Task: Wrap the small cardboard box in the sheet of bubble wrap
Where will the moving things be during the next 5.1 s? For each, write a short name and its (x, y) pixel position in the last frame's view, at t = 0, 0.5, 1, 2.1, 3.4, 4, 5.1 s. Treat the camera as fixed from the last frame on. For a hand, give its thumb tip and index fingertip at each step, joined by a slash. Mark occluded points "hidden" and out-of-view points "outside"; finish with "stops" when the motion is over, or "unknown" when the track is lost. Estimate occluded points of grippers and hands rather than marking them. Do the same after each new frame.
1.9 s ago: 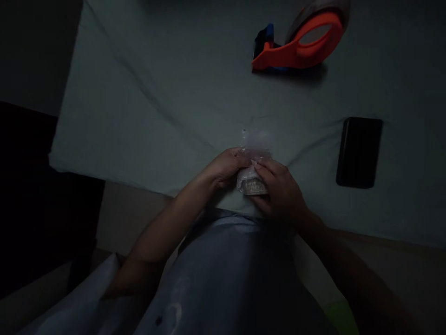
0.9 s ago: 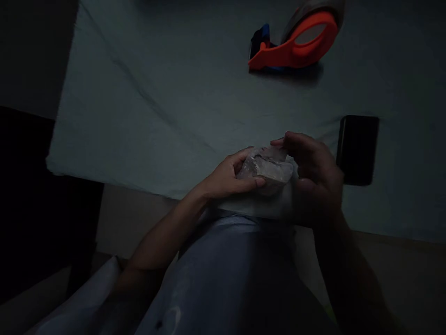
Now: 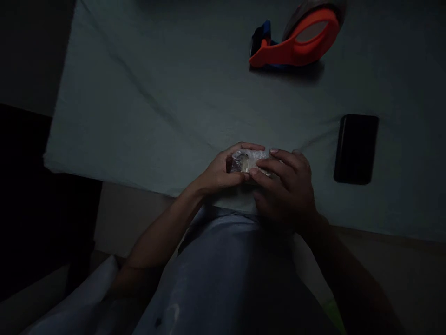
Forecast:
small cardboard box with red logo: (251, 165) (247, 157) (251, 165) (248, 156) (255, 160) (255, 160) (321, 156)
sheet of clear bubble wrap: (250, 162) (247, 152) (247, 162) (254, 134) (257, 140) (253, 157) (251, 158)
left hand: (255, 177)/(265, 151) (243, 171)/(245, 123) (253, 177)/(248, 157) (251, 162)/(246, 146) (232, 146)/(225, 135) (222, 190)/(223, 194) (253, 209)/(265, 199)
right hand: (254, 189)/(248, 178) (289, 177)/(291, 159) (270, 164)/(255, 158) (259, 156)/(266, 151) (282, 149)/(284, 137) (275, 200)/(277, 204) (306, 171)/(316, 168)

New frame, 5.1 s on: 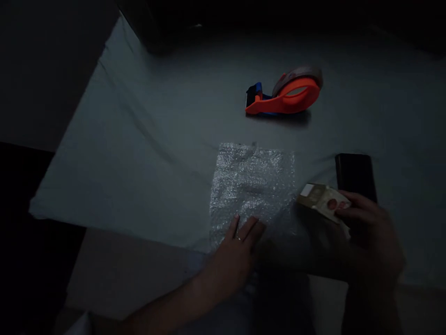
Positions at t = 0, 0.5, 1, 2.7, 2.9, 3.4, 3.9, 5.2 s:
small cardboard box with red logo: (325, 202) (258, 204) (259, 204) (259, 204) (258, 213) (263, 209) (258, 211) (256, 212)
sheet of clear bubble wrap: (252, 195) (253, 193) (255, 189) (251, 193) (251, 201) (257, 196) (257, 198) (257, 183)
left hand: (260, 257)/(271, 243) (266, 256)/(279, 235) (249, 237)/(253, 227) (216, 216)/(217, 210) (216, 233)/(226, 227) (223, 223)/(227, 227) (229, 237)/(236, 232) (255, 212)/(253, 202)
right hand: (312, 216)/(321, 213) (269, 214)/(268, 207) (286, 223)/(285, 227) unknown

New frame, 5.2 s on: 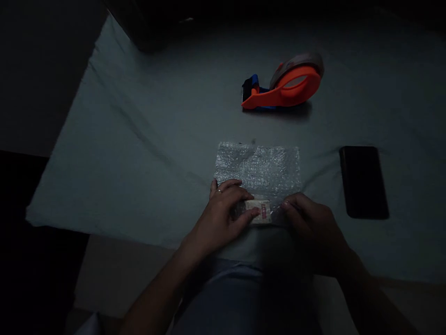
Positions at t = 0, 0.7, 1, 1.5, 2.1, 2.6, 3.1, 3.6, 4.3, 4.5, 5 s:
sheet of clear bubble wrap: (258, 181) (257, 182) (257, 183) (256, 184) (272, 180) (274, 181) (271, 185) (273, 184) (261, 182) (259, 178) (258, 178)
left hand: (257, 212)/(254, 201) (227, 200)/(225, 193) (221, 208)/(215, 214) (230, 209)/(227, 211) (253, 206)/(250, 183) (256, 223)/(269, 193) (254, 229)/(261, 227) (258, 232)/(264, 231) (249, 213)/(255, 212) (266, 202)/(262, 188) (253, 188)/(254, 170)
right hand: (284, 203)/(284, 214) (261, 221)/(253, 213) (263, 218)/(255, 213) (265, 220)/(255, 214) (265, 220)/(255, 214) (267, 228)/(256, 217) (301, 226)/(309, 205) (284, 213)/(300, 195) (268, 238)/(254, 221) (263, 229)/(251, 228) (266, 229)/(253, 226)

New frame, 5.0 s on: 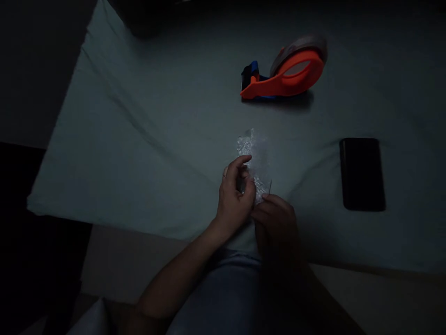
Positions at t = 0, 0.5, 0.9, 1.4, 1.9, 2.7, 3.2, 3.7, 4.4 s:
small cardboard box with red logo: hidden hidden hidden (252, 198) (253, 200) (260, 211) (255, 212) (261, 214) (255, 190)
sheet of clear bubble wrap: (255, 168) (251, 177) (252, 176) (250, 174) (254, 175) (259, 209) (252, 211) (259, 215) (256, 186)
left hand: (249, 179)/(251, 160) (241, 170)/(236, 167) (256, 169)/(238, 172) (253, 173)/(253, 170) (254, 167)/(256, 178) (268, 228)/(267, 196) (264, 221)/(264, 194) (271, 232)/(270, 194) (256, 204)/(257, 165)
right hand: (262, 220)/(249, 216) (254, 219)/(247, 208) (259, 217)/(248, 207) (269, 204)/(246, 192) (256, 203)/(248, 179) (275, 197)/(274, 176) (269, 223)/(260, 218) unknown

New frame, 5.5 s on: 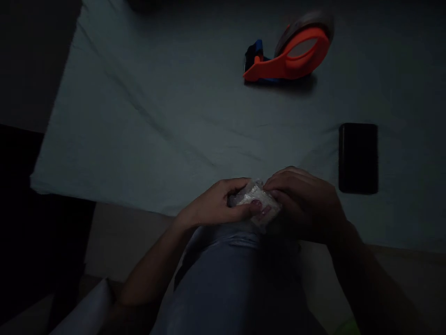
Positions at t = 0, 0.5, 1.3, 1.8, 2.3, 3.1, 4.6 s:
small cardboard box with red logo: (261, 205) (266, 171) (257, 181) (257, 181) (257, 181) (257, 181) (260, 172)
sheet of clear bubble wrap: (256, 201) (269, 162) (260, 165) (259, 161) (261, 151) (259, 164) (259, 160)
left hand: (262, 208)/(263, 203) (255, 183)/(260, 139) (228, 180)/(233, 160) (230, 165)/(233, 152) (230, 157)/(229, 149) (247, 217)/(255, 210) (263, 220)/(275, 211)
right hand: (273, 189)/(265, 194) (293, 152)/(295, 140) (295, 180)/(302, 168) (294, 184)/(283, 153) (289, 171)/(283, 154) (277, 198)/(276, 197) (264, 181)/(253, 161)

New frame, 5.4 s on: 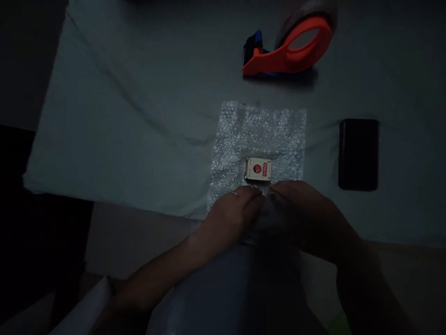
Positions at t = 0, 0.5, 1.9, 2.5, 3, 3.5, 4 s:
sheet of clear bubble wrap: (258, 158) (261, 144) (262, 143) (265, 144) (271, 142) (268, 147) (267, 149)
left hand: (258, 208)/(266, 197) (254, 165)/(252, 165) (236, 163)/(228, 172) (237, 167)/(240, 158) (254, 173)/(264, 168) (256, 182)/(264, 177) (258, 181)/(263, 176)
right hand: (268, 213)/(271, 193) (289, 169)/(287, 176) (265, 180)/(256, 171) (259, 183)/(249, 177) (263, 184)/(254, 178) (282, 181)/(298, 165) (286, 174)/(287, 180)

